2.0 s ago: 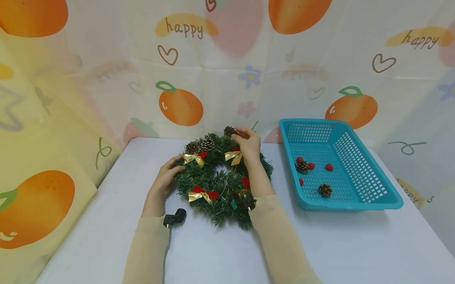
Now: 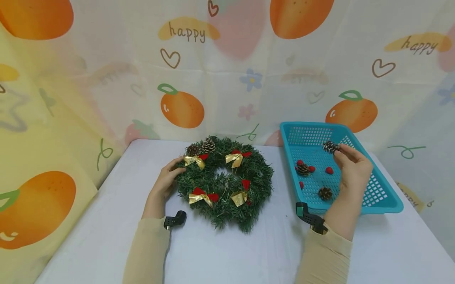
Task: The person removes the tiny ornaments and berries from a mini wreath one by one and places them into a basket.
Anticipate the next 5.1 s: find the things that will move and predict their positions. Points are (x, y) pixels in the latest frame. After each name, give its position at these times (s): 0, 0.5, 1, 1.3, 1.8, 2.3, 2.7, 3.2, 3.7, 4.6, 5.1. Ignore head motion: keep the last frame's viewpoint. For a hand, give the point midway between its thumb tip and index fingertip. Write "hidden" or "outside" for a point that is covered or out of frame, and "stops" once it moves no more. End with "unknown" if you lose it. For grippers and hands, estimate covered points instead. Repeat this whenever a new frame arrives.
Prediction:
small white-tipped pine cone: (331, 148) (328, 158) (312, 180) stops
right hand: (332, 147) (332, 157) (332, 157) (334, 156) (335, 152) (330, 143) (313, 136) (277, 129) (251, 126) (216, 125) (211, 136)

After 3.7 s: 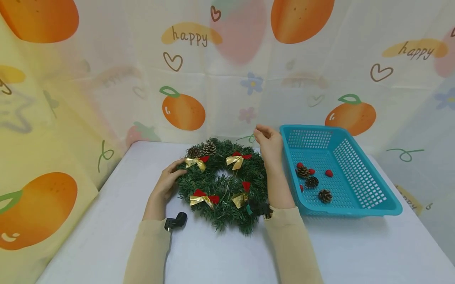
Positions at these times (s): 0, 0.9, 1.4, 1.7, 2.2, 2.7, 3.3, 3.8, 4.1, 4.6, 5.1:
large white-tipped pine cone: (209, 148) (209, 148) (209, 148) (208, 149) (209, 149) (209, 148) (216, 138) (230, 131) (242, 130) (263, 132) (293, 130)
right hand: (252, 128) (217, 128) (212, 139) (208, 142) (207, 147) (209, 145) (216, 134) (232, 128) (244, 128) (265, 130) (295, 129)

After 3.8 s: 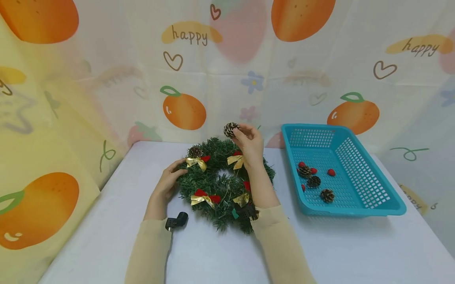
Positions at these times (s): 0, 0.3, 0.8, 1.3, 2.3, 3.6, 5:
large white-tipped pine cone: (231, 130) (243, 130) (264, 131) (294, 130) (338, 153) (357, 203) (357, 203)
right hand: (233, 128) (245, 128) (266, 129) (296, 128) (339, 149) (340, 149) (303, 135)

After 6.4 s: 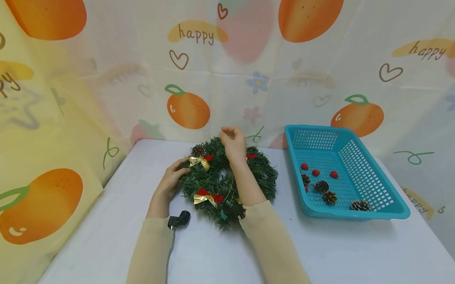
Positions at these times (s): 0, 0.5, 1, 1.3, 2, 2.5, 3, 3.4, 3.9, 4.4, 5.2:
slender brown pine cone: (198, 151) (198, 151) (198, 151) (198, 151) (198, 150) (199, 149) (198, 148) (200, 143) (205, 138) (220, 134) (262, 133)
right hand: (217, 130) (203, 140) (198, 147) (197, 149) (199, 147) (201, 144) (200, 143) (203, 139) (209, 135) (224, 132) (266, 132)

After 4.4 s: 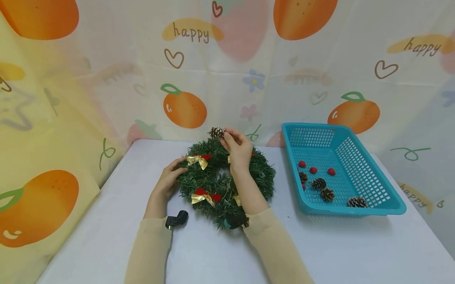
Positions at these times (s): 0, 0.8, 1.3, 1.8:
slender brown pine cone: (217, 133) (259, 132) (292, 129) (320, 135)
right hand: (221, 131) (263, 131) (297, 129) (322, 134)

